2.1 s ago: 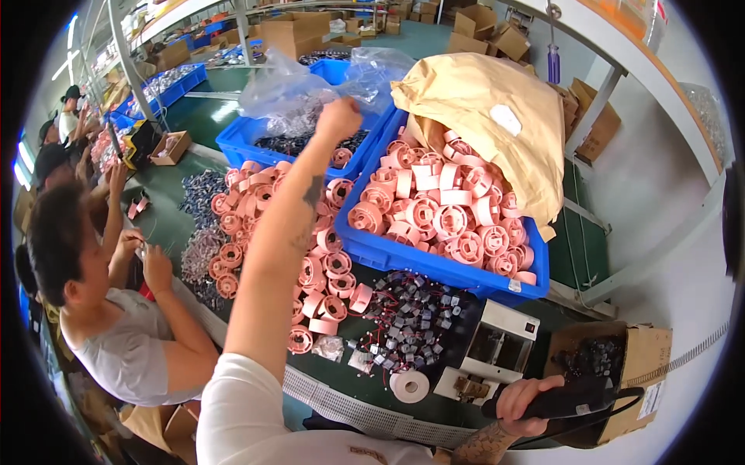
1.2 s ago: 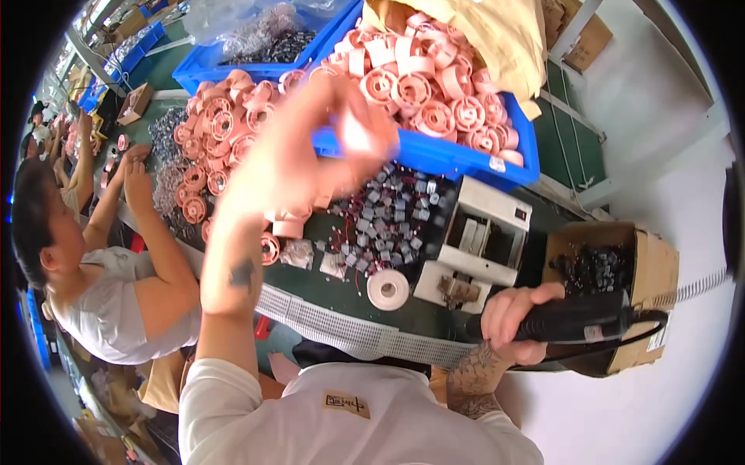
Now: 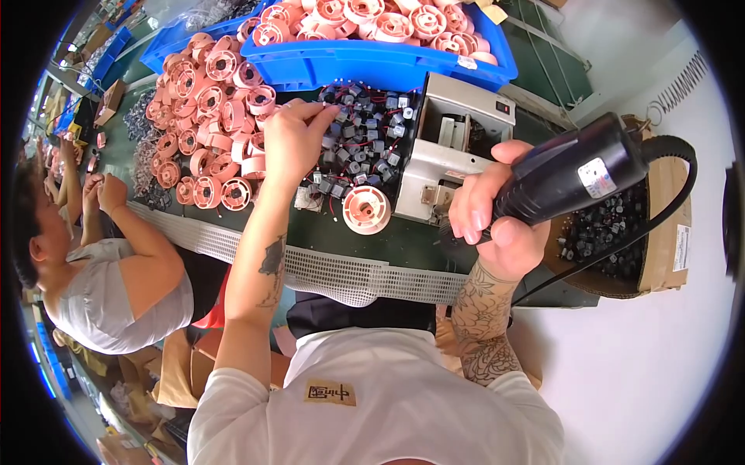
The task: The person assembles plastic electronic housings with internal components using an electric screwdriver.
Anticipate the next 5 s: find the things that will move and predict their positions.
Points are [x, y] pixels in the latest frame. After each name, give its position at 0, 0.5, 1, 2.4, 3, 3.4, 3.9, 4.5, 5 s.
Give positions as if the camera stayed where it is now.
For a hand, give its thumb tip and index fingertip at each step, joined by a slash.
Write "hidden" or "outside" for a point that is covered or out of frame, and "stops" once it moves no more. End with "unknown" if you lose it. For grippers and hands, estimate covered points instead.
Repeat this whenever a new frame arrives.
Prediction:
black electric screwdriver: [556, 177] [561, 177] [565, 183] [553, 202] [544, 213] [513, 166] [481, 138] [480, 160] [468, 163]
small motor with red wires: [334, 113] [336, 150] [361, 204] [365, 207] [368, 209] [370, 209] [374, 210] [370, 210] hidden
left hand: [333, 111]/[323, 107] [338, 143]/[340, 139] [357, 200]/[363, 189] [355, 234]/[360, 166] [359, 207]/[350, 205] [365, 213]/[355, 194] [371, 210]/[361, 195] [369, 212]/[357, 193] [378, 227]/[369, 182]
right hand: [507, 230]/[495, 130] [509, 228]/[500, 130] [520, 233]/[508, 130] [477, 201]/[510, 149] [473, 235]/[500, 156] [411, 192]/[446, 101] [399, 166]/[420, 96] [386, 181]/[409, 110] [380, 183]/[403, 120]

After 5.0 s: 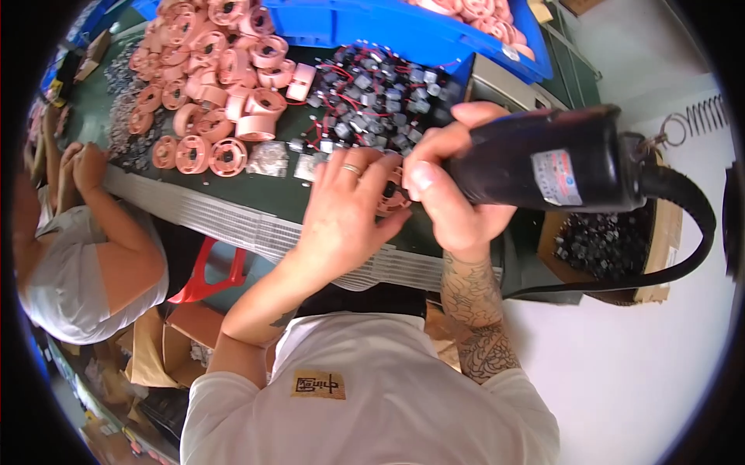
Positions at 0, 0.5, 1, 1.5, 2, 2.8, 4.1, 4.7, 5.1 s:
black electric screwdriver: [530, 163] [589, 204] [574, 197] [578, 198] [578, 201] [597, 211] [587, 225] [553, 178] [540, 171]
pink round plastic housing: [390, 186] [191, 56] hidden hidden hidden hidden hidden hidden hidden
pink round plastic housing: [300, 81] [300, 81] [298, 79] [393, 191] [399, 190] [399, 190] [386, 189] [388, 192] [383, 188]
small motor with red wires: hidden hidden hidden hidden hidden [391, 115] [385, 188] [390, 192] [385, 187]
left hand: [395, 209]/[395, 159] [205, 55]/[179, 40] [302, 71]/[290, 65] [377, 181]/[373, 167] [387, 121]/[402, 105] [392, 120]/[390, 111] [388, 181]/[384, 166] [396, 186]/[389, 175] [389, 183]/[394, 158]
right hand: [426, 165]/[467, 101] [549, 204]/[571, 139] [520, 202]/[547, 141] [521, 201]/[549, 143] [506, 201]/[546, 146] [540, 210]/[570, 150] [499, 227]/[545, 146] [434, 183]/[481, 103] [417, 174]/[458, 111]

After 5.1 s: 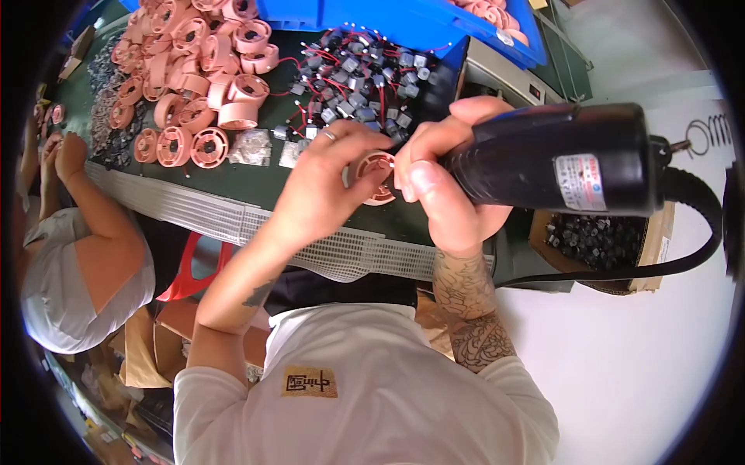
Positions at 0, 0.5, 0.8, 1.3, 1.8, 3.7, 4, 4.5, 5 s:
black electric screwdriver: [541, 159] [611, 213] [583, 196] [566, 188] [581, 193] [597, 210] [585, 207] [596, 196] [546, 152]
pink round plastic housing: [374, 177] [249, 86] hidden hidden hidden hidden hidden hidden hidden
pink round plastic housing: hidden outside outside outside [384, 179] [382, 181] [378, 179] stops
left hand: [380, 171]/[385, 145] [229, 85]/[237, 73] [120, 47]/[113, 48] outside [372, 211]/[375, 180] [390, 172]/[399, 163] [373, 164]/[375, 153] [375, 170]/[378, 148] [381, 171]/[384, 155]
right hand: [412, 162]/[456, 96] [586, 224]/[611, 148] [534, 202]/[558, 135] [502, 189]/[541, 133] [519, 195]/[547, 136] [526, 191]/[574, 148] [519, 191]/[556, 147] [491, 203]/[537, 106] [426, 163]/[461, 91]

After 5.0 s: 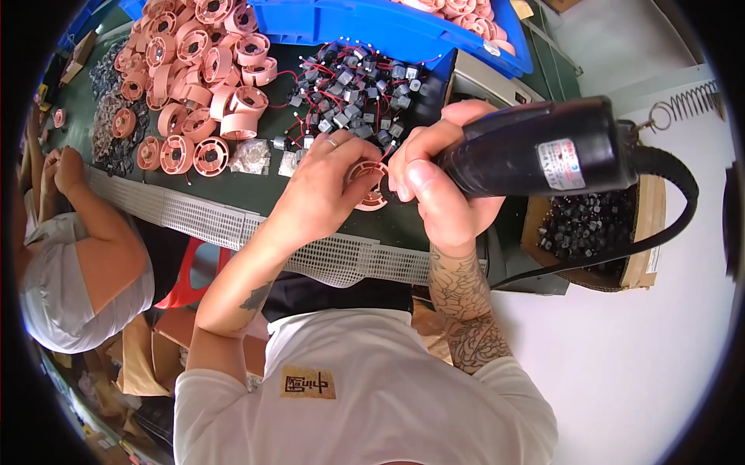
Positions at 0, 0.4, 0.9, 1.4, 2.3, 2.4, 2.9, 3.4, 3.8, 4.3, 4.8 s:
black electric screwdriver: [526, 150] [501, 153] [583, 199] [535, 183] [551, 195] [552, 192] [542, 188] [548, 188] [551, 188] [550, 185] [559, 190]
pink round plastic housing: [368, 185] [363, 186] [247, 47] hidden hidden hidden hidden hidden hidden hidden hidden
pink round plastic housing: hidden hidden outside outside [385, 185] stops
small motor with red wires: hidden hidden hidden hidden hidden hidden hidden [331, 103] [296, 97] [287, 86] [378, 176]
left hand: [373, 176]/[375, 161] [365, 175]/[375, 162] [191, 52]/[195, 52] outside [367, 208]/[377, 187] [368, 209]/[375, 185] [360, 94]/[338, 83] [335, 103]/[336, 109] [298, 89]/[303, 94] [285, 82]/[285, 90] [382, 173]/[383, 163]
right hand: [413, 165]/[445, 96] [392, 171]/[429, 104] [541, 200]/[565, 138] [477, 193]/[502, 135] [485, 201]/[512, 142] [486, 200]/[514, 142] [475, 200]/[502, 141] [473, 198]/[509, 142] [479, 196]/[514, 141] [478, 194]/[513, 139] [496, 198]/[522, 139]

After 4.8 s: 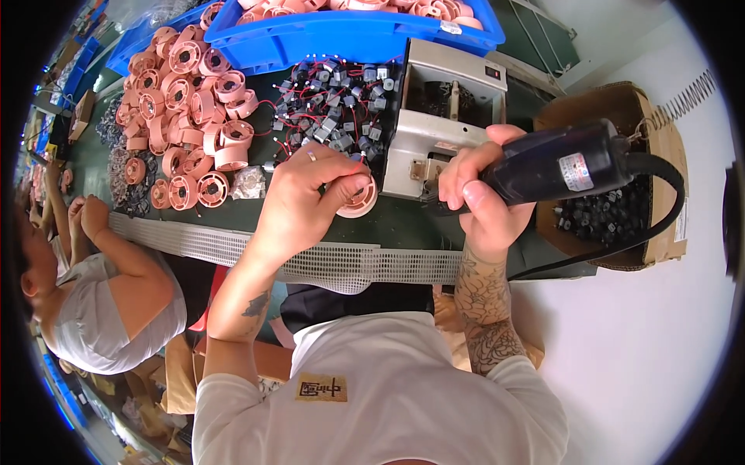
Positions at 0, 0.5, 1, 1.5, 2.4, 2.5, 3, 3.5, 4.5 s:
black electric screwdriver: [542, 165] [559, 178] [553, 180] [499, 133] [466, 128] [466, 131] [569, 159] [552, 177] [452, 130]
pink round plastic housing: [354, 193] [353, 192] [350, 192] [344, 194] [340, 198] [343, 198] [340, 195] [120, 109] hidden
left hand: [360, 181]/[359, 170] [345, 186]/[343, 175] [354, 187]/[347, 169] [357, 185]/[350, 168] [355, 185]/[351, 169] [355, 184]/[352, 168] [352, 223]/[347, 167] [105, 114]/[115, 104] [232, 112]/[295, 96]
right hand: [469, 187]/[490, 117] [478, 175]/[511, 117] [459, 189]/[503, 123] [381, 177]/[405, 76] [354, 179]/[366, 106] [353, 181]/[369, 107] [501, 182]/[515, 77] [487, 196]/[521, 119] [340, 192]/[394, 69]

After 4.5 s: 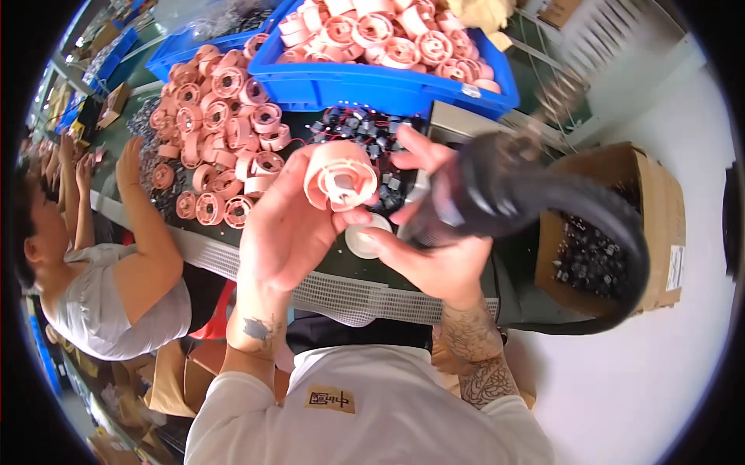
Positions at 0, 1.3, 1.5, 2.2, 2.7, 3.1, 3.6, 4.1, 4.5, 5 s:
black electric screwdriver: [466, 195] [519, 213] [508, 215] [532, 223] [531, 218] [535, 214] [564, 234] [548, 234] [536, 223] [486, 184]
pink round plastic housing: [341, 177] [176, 98] hidden hidden hidden hidden hidden hidden hidden hidden
pink round plastic housing: hidden [294, 52] [325, 40] [354, 154] [375, 236] stops
small motor with red wires: hidden hidden hidden hidden hidden [332, 124] [379, 236] stops
left hand: [286, 154]/[340, 148] [179, 82]/[161, 84] [335, 43]/[324, 8] [373, 253]/[400, 217] [372, 202]/[375, 157] [330, 121]/[327, 114] [379, 228]/[387, 222] [372, 235]/[379, 224] [372, 233]/[369, 217] [373, 236]/[373, 218]
right hand: [366, 235]/[425, 140] [446, 236]/[492, 169] [441, 241]/[478, 175] [454, 248]/[499, 181] [469, 238]/[504, 173] [464, 239]/[502, 174] [481, 230]/[527, 184] [461, 223]/[491, 193] [423, 229]/[461, 167] [392, 211]/[423, 147]

